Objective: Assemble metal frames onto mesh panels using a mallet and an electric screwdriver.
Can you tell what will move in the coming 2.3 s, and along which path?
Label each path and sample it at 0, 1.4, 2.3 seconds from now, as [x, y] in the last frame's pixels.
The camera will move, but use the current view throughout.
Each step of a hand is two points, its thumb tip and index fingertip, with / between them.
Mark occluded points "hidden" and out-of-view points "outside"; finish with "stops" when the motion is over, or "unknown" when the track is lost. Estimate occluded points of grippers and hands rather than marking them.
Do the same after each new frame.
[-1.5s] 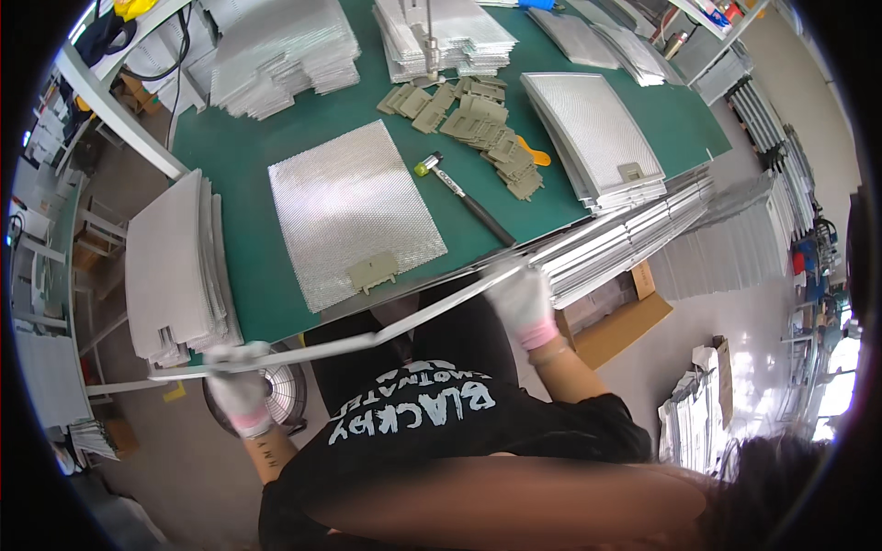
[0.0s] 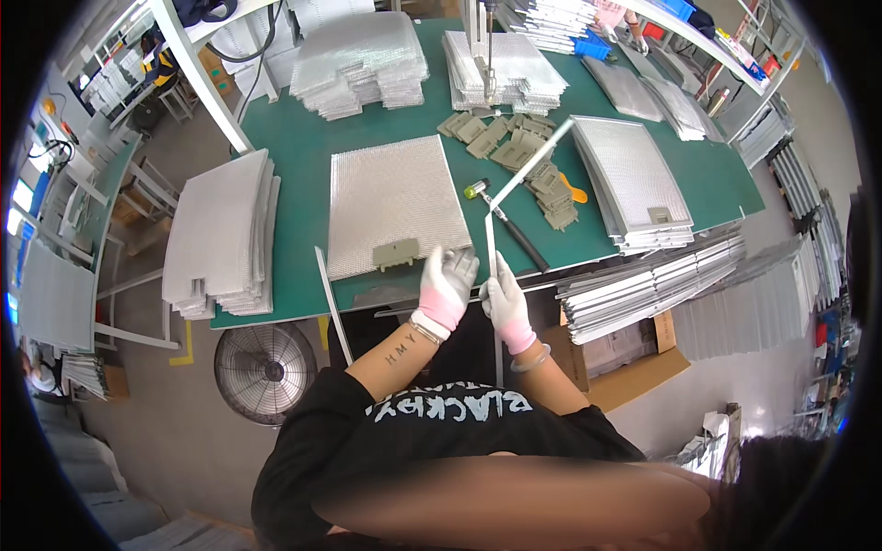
long bendable metal frame strip: [493, 282] [474, 275] [484, 273]
silver mesh panel with olive latch: [397, 204] [381, 192] [365, 203]
left hand: [436, 246]/[447, 253] [446, 227]/[452, 223] [318, 266]/[320, 256]
right hand: [489, 282]/[493, 255] [468, 267]/[465, 243] [444, 216]/[452, 217]

